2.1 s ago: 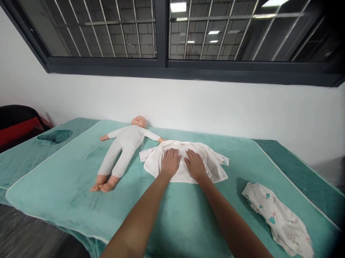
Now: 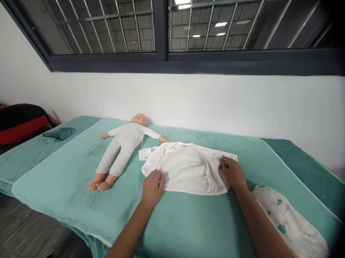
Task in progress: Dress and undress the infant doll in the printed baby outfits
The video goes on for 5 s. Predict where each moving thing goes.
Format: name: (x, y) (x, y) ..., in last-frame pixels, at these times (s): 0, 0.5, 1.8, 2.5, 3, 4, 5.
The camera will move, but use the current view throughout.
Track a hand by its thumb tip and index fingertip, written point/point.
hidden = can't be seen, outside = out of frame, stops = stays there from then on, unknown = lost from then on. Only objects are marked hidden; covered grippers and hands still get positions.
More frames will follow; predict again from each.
infant doll: (128, 138) (128, 138) (128, 138) (128, 138) (128, 138) (125, 142) (182, 169)
printed baby shirt: (186, 168) (184, 169) (182, 173) (177, 172) (175, 174) (158, 172) (158, 172)
left hand: (162, 175)/(164, 179) (148, 159)/(149, 154) (148, 186)/(151, 189) (146, 186)/(151, 183) (146, 186)/(150, 184) (114, 145)/(118, 145) (176, 181)/(173, 168)
right hand: (224, 162)/(222, 157) (225, 167)/(224, 162) (218, 198)/(213, 202) (179, 164)/(182, 155) (178, 166)/(180, 158) unknown

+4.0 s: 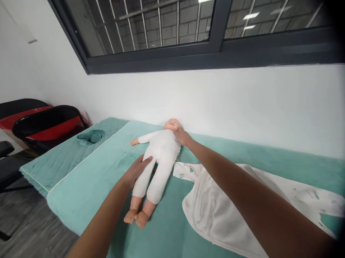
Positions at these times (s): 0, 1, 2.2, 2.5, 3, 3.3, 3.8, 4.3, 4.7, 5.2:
infant doll: (162, 152) (262, 208) (283, 222) (276, 217) (282, 219) (281, 215) (251, 197) (244, 184) (244, 194) (243, 193)
printed baby shirt: (237, 211) (237, 211) (238, 212) (243, 216) (273, 232) (270, 231) outside (318, 213) (274, 212) (223, 183)
left hand: (151, 156)/(152, 154) (280, 248)/(249, 209) (201, 171)/(201, 171) (227, 170)/(225, 172) (258, 186)/(253, 189) (258, 183)/(252, 185) (252, 166)/(246, 167) outside (269, 256)/(261, 244) (188, 172)/(186, 158)

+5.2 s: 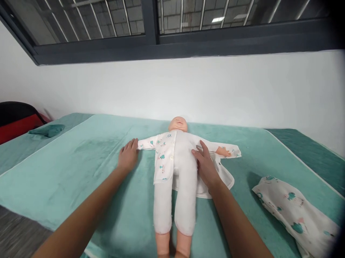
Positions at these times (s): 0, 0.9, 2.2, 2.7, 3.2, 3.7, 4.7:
infant doll: (178, 159) (177, 158) (175, 158) (175, 162) (169, 148) (176, 163) (175, 164)
printed baby shirt: (167, 155) (167, 154) (194, 170) (200, 163) (202, 165) (199, 164) (177, 155)
left hand: (137, 150)/(137, 140) (126, 150)/(129, 140) (158, 142)/(162, 135) (202, 143)/(204, 138) (197, 145)/(199, 138) (201, 140)/(206, 139) (173, 165)/(174, 150)
right hand: (193, 150)/(201, 140) (223, 144)/(222, 142) (210, 147)/(209, 145) (227, 136)/(224, 131) (237, 136)/(232, 131) (204, 158)/(204, 136) (186, 170)/(181, 156)

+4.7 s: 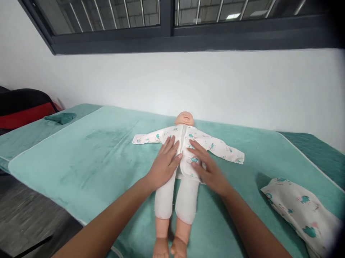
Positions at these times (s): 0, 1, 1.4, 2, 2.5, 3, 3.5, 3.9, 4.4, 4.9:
left hand: (181, 156)/(182, 142) (160, 170)/(154, 180) (155, 171)/(157, 171) (141, 149)/(140, 139) (137, 137)/(136, 130) (133, 137)/(134, 131) (132, 139)/(133, 133) stops
right hand: (194, 162)/(190, 148) (214, 182)/(208, 187) (199, 190)/(197, 182) (229, 163)/(234, 160) (238, 147)/(238, 145) (227, 147)/(228, 140) (203, 184)/(207, 176) (202, 177)/(204, 172) (201, 177)/(203, 171) (202, 189)/(205, 175)

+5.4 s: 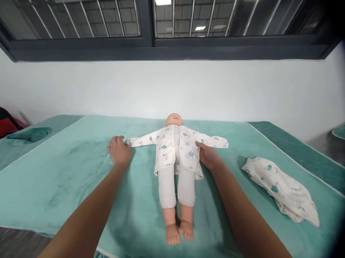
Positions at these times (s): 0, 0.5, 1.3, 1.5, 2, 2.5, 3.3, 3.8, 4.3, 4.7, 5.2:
infant doll: (177, 154) (176, 150) (178, 141) stops
printed baby shirt: (178, 148) (177, 145) (179, 136) stops
printed baby pants: (281, 188) (281, 188) (281, 188) (281, 188) (269, 198) hidden hidden hidden outside (166, 249) (163, 241)
left hand: (125, 144)/(125, 138) (160, 140)/(160, 137) (158, 154)/(158, 152) (157, 175)/(158, 170) (193, 213)/(194, 190) unknown
right hand: (196, 142)/(193, 140) (193, 141)/(193, 140) (222, 160)/(223, 153) (271, 201)/(266, 185) (263, 180)/(261, 187) unknown

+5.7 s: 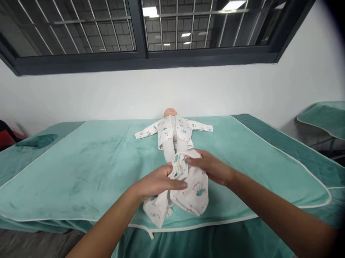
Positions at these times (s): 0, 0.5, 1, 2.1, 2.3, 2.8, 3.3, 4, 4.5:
printed baby pants: (181, 186) (179, 188) (176, 179) (169, 154) (170, 153) (172, 152) (171, 153) (171, 151) (172, 149)
left hand: (185, 182)/(190, 176) (181, 166)/(182, 168) (187, 156)/(186, 154) (167, 136)/(166, 133) (165, 136)/(165, 134) (170, 143)/(169, 139) (167, 140)/(166, 141) (166, 140)/(167, 142) (165, 138)/(165, 138)
right hand: (188, 161)/(181, 159) (187, 163)/(188, 167) (192, 156)/(190, 153) (170, 138)/(175, 140) (166, 137)/(173, 139) (173, 130)/(173, 134) (172, 144)/(170, 146) (171, 136)/(168, 137) (174, 141)/(170, 140)

